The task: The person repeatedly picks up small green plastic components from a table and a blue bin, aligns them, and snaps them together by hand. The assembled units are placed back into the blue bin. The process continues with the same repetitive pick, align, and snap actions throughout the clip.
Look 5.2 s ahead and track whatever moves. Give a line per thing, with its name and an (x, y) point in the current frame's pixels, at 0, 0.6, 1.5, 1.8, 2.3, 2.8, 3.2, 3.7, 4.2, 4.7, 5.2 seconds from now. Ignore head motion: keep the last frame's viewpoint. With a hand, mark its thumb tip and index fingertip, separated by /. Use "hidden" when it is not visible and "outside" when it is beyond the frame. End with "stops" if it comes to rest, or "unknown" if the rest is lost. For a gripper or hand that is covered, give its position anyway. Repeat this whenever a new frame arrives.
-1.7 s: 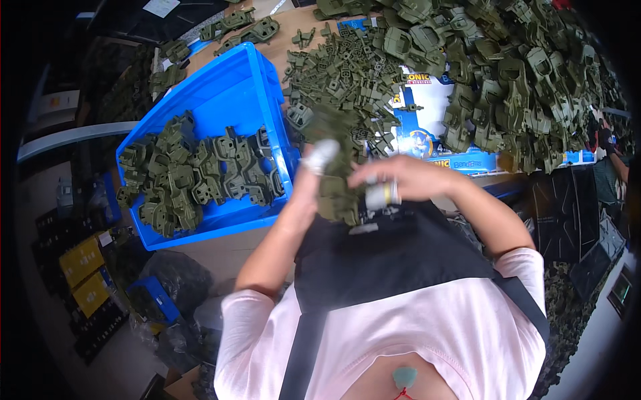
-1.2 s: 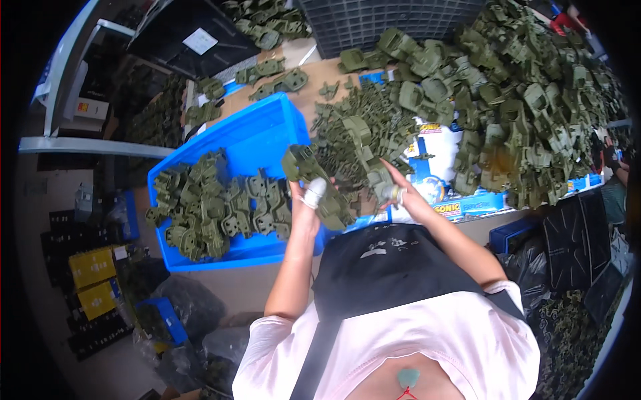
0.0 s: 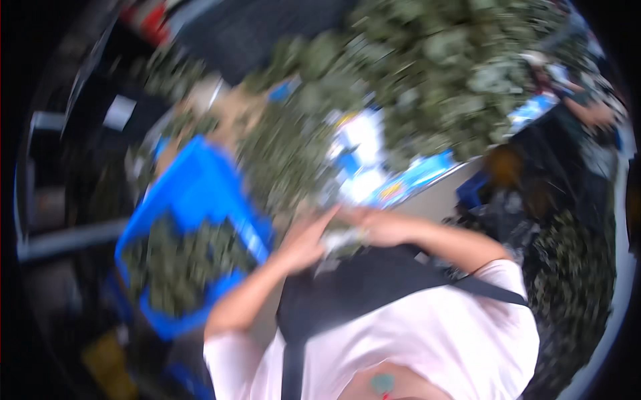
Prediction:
green plastic toy chassis: (303, 218) (331, 234) (300, 203) (315, 223) (321, 221) (533, 63) hidden hidden hidden hidden hidden
green plastic toy body shell: (305, 207) (332, 225) (301, 194) (316, 217) (320, 213) (535, 60) (495, 8) hidden hidden hidden hidden
green plastic toy chassis: hidden hidden hidden hidden hidden hidden hidden hidden (242, 234) (239, 243) (269, 234)
green plastic toy body shell: hidden hidden hidden hidden hidden hidden hidden hidden hidden (221, 250) (245, 229)
left hand: (329, 243)/(335, 204) (309, 253)/(295, 206) (292, 227)/(245, 179) (305, 224)/(289, 188) (311, 253)/(258, 190) (309, 178)/(272, 145) (321, 188)/(303, 163) (212, 250)/(195, 249) (259, 237)/(233, 214) (229, 256)/(214, 238) (278, 240)/(256, 225)
right hand: (349, 238)/(332, 210) (369, 226)/(354, 203) (311, 194)/(300, 140) (332, 231)/(289, 190) (369, 217)/(349, 177) (537, 103)/(551, 94) (521, 31)/(522, 19) (527, 37)/(520, 23) (362, 191)/(342, 181) (305, 214)/(290, 210) (288, 249)/(263, 222)

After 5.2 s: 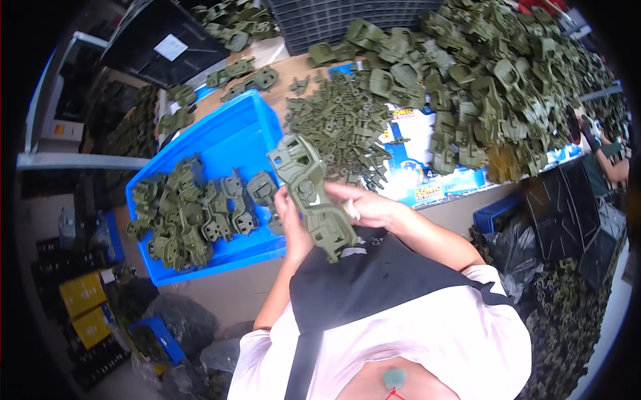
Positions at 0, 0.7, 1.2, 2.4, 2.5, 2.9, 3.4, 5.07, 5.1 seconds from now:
green plastic toy chassis: (312, 198) (286, 188) (300, 193) (337, 227) (334, 226) (325, 199) (347, 207) (372, 208) (372, 213)
green plastic toy body shell: (294, 184) (362, 155) (347, 165) (347, 165) (347, 165) (347, 165) (347, 165) (375, 200) (376, 206)
left hand: (318, 207)/(299, 186) (294, 202)/(285, 176) (287, 183)/(299, 175) (352, 234)/(355, 210) (347, 225)/(353, 200) (318, 173)/(330, 172) (352, 183)/(356, 183) (364, 218)/(356, 166) (370, 226)/(379, 176)
right hand: (333, 216)/(309, 184) (373, 191)/(370, 155) (402, 170)/(399, 159) (378, 221)/(368, 214) (376, 220)/(367, 210) (396, 158)/(393, 148) (380, 235)/(364, 230) (396, 215)/(378, 182) (400, 219)/(378, 189)

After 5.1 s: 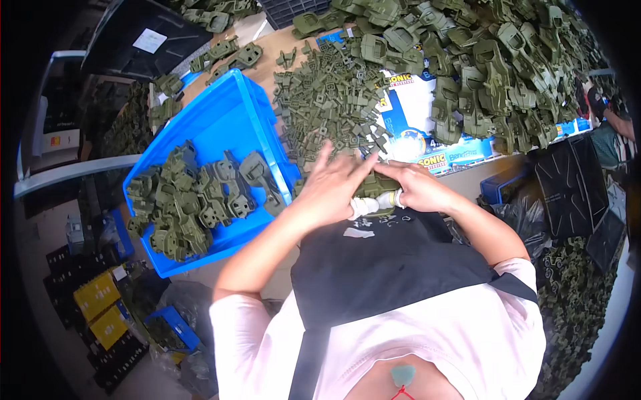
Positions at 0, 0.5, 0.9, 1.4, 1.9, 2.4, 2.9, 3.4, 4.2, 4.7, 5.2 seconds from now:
green plastic toy chassis: (369, 189) (372, 197) (360, 191) (362, 195) (363, 176) (391, 174) (504, 145) hidden hidden hidden hidden
green plastic toy body shell: (371, 183) (371, 190) (358, 181) (357, 188) (357, 169) (413, 164) (531, 137) hidden hidden hidden hidden
green plastic toy chassis: hidden hidden hidden hidden hidden hidden hidden hidden (242, 154) (315, 150) (299, 161)
green plastic toy body shell: (261, 181) (261, 181) (261, 181) (261, 181) (261, 181) hidden hidden hidden (242, 149) (316, 143) (330, 150)
left hand: (367, 204)/(374, 149) (363, 213)/(376, 158) (343, 209)/(335, 167) (347, 208)/(344, 169) (359, 190)/(347, 139) (359, 205)/(321, 132) (479, 155)/(454, 85) (322, 147)/(300, 134) (248, 177)/(234, 146) (321, 185)/(272, 156) (311, 180)/(287, 143)
right hand: (400, 194)/(374, 162) (395, 198)/(379, 171) (386, 188)/(382, 144) (376, 183)/(333, 160) (380, 188)/(354, 131) (430, 194)/(431, 150) (527, 174)/(535, 143) unknown

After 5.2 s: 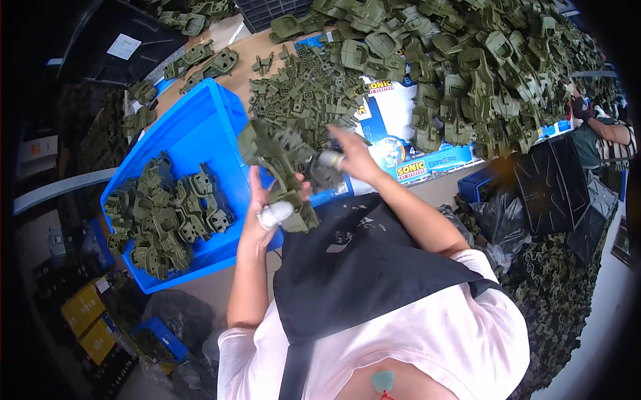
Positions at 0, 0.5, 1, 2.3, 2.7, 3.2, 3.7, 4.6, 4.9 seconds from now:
green plastic toy chassis: (277, 177) (296, 186) (314, 199) (323, 193) (321, 200) (294, 175) (318, 185) (249, 189) (281, 182)
green plastic toy body shell: (309, 160) (296, 156) (296, 156) (296, 156) (296, 156) (296, 156) (296, 155) (297, 155) (302, 169)
small green plastic clip: hidden hidden hidden (350, 160) (350, 160) (353, 163) (342, 206) hidden hidden
left hand: (291, 198)/(265, 158) (298, 175)/(290, 149) (330, 200)/(327, 166) (324, 165)/(333, 160) (323, 174)/(327, 169) (280, 153)/(289, 150) (311, 156)/(321, 158) (236, 182)/(233, 166) (298, 181)/(256, 154)
right hand: (335, 156)/(338, 129) (361, 161)/(350, 146) (361, 175)/(345, 166) (363, 216)/(344, 213) (356, 221)/(341, 219) (364, 166)/(363, 153) (363, 217)/(351, 208) (318, 192)/(307, 146) (329, 205)/(315, 160)

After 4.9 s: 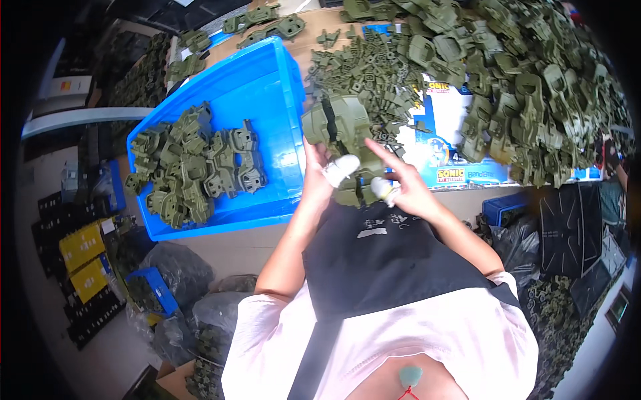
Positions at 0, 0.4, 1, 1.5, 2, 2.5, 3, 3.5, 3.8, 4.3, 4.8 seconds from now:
green plastic toy chassis: (330, 153) (336, 158) (391, 196) (391, 206) (381, 199) (383, 201) (390, 168) (434, 178) (539, 163) hidden hidden
green plastic toy body shell: (356, 145) (346, 152) (404, 195) (403, 204) (388, 198) (388, 199) (406, 168) (473, 181) (591, 178) hidden hidden
left hand: (349, 156)/(311, 120) (347, 158)/(320, 130) (383, 207)/(406, 165) (373, 209)/(408, 179) (357, 210)/(354, 159) (365, 211)/(371, 169) (389, 184)/(367, 124) (398, 193)/(388, 128) (481, 189)/(473, 108) (411, 135)/(392, 101) (257, 179)/(231, 167)
right hand: (375, 186)/(372, 139) (373, 193)/(384, 140) (417, 203)/(404, 169) (417, 213)/(401, 181) (419, 202)/(418, 165) (394, 203)/(364, 160) (408, 184)/(413, 122) (466, 204)/(484, 159) (553, 197)/(568, 182) (603, 97)/(609, 95) unknown

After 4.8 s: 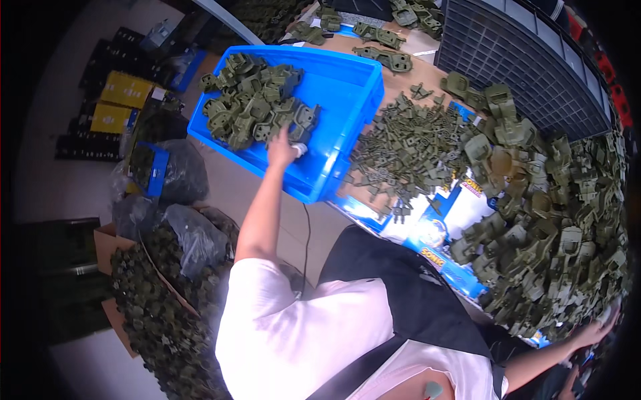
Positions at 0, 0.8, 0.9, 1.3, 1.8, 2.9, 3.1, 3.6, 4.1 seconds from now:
green plastic toy chassis: (298, 124) (374, 161) (354, 165) (344, 164) (359, 181) (348, 209) (358, 180) (364, 191) (365, 208)
green plastic toy body shell: hidden (377, 156) (357, 160) (399, 153) stops
left hand: (295, 151)/(285, 128) (334, 175)/(328, 126) (345, 190)/(334, 133) (325, 154)/(357, 154) (361, 167)/(383, 161) (350, 219)/(374, 204) (364, 178)/(377, 167) (375, 171)/(383, 187) (382, 193)/(387, 195)
right hand: (604, 304)/(613, 295) (364, 187)/(386, 162) (356, 193)/(385, 166) (418, 195)/(431, 182) (421, 218)/(422, 202) (382, 228)/(381, 212) (427, 202)/(431, 185) (399, 233)/(393, 216) (366, 244)/(362, 234)

